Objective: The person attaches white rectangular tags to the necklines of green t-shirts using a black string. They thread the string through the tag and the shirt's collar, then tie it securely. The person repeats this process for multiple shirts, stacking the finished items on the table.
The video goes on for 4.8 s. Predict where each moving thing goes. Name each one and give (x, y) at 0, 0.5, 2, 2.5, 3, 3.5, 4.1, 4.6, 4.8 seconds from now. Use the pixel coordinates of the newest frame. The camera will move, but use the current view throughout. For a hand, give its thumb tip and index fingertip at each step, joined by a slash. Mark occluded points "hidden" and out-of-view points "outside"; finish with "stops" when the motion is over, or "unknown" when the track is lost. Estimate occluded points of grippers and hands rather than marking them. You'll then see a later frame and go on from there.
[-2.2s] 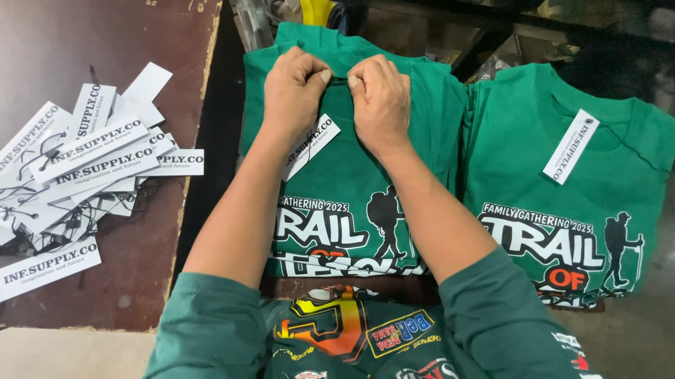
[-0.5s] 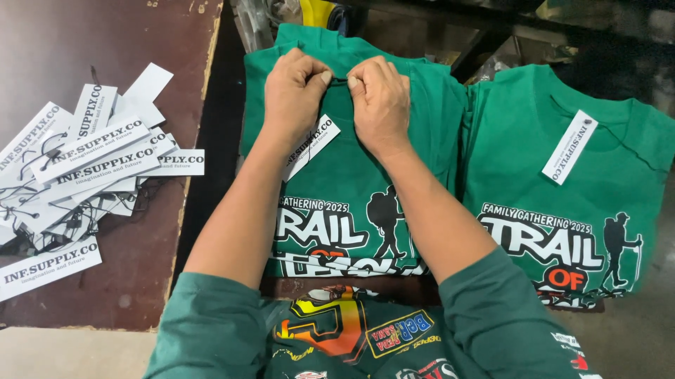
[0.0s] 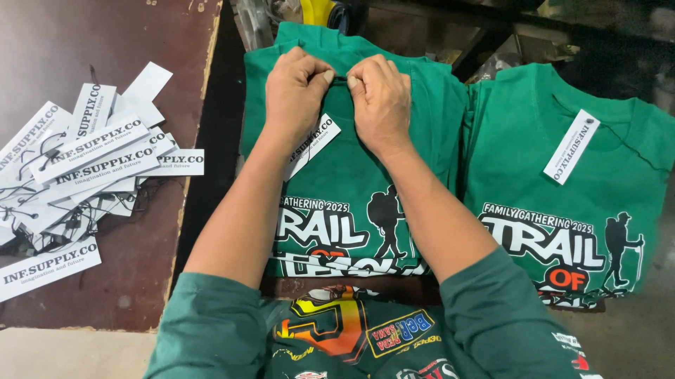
right hand: (354, 79)/(354, 87) (351, 79)/(351, 86) (346, 74)/(346, 79) (349, 66)/(349, 74) (355, 50)/(347, 45) (342, 72)/(340, 73) (339, 79)/(341, 81) (331, 77)/(338, 76) (330, 77)/(340, 82)

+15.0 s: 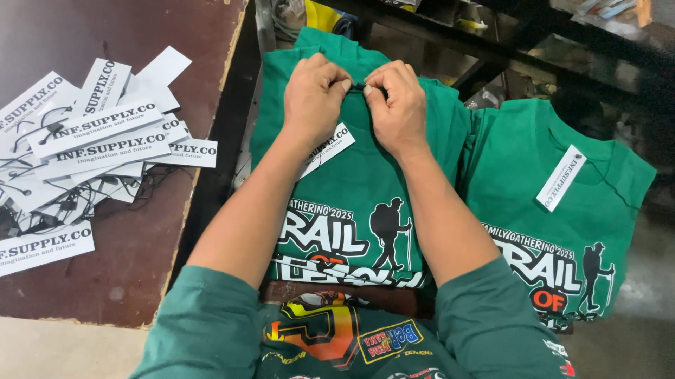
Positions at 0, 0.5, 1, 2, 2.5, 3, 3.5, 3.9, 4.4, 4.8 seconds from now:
right hand: (369, 87)/(373, 95) (369, 88)/(371, 97) (386, 84)/(379, 68) (386, 93)/(386, 89) (392, 91)/(389, 88) (380, 96)/(380, 92) (383, 94)/(382, 90) (378, 94)/(377, 91) (368, 90)/(373, 92) (389, 84)/(389, 91)

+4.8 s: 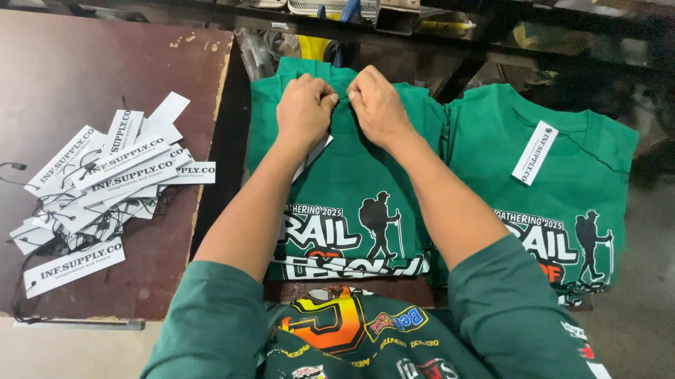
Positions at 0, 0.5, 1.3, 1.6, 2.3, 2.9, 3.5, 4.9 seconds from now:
white hang tag with black string: (312, 157) (358, 86) (370, 101) (368, 102) (370, 94) (369, 96) (369, 96) (320, 82)
left hand: (333, 96)/(329, 101) (344, 94)/(340, 84) (358, 73)/(355, 70) (351, 96)/(349, 83) (336, 49)/(323, 46) (401, 248)/(407, 236) (400, 234)/(400, 228) (380, 262)/(374, 232)
right hand: (355, 91)/(357, 97) (422, 98)/(424, 105) (474, 128)/(470, 132) (434, 138)/(433, 142) (436, 141)/(428, 141) (444, 212)/(437, 199) (437, 166)/(440, 144) (409, 162)/(404, 148)

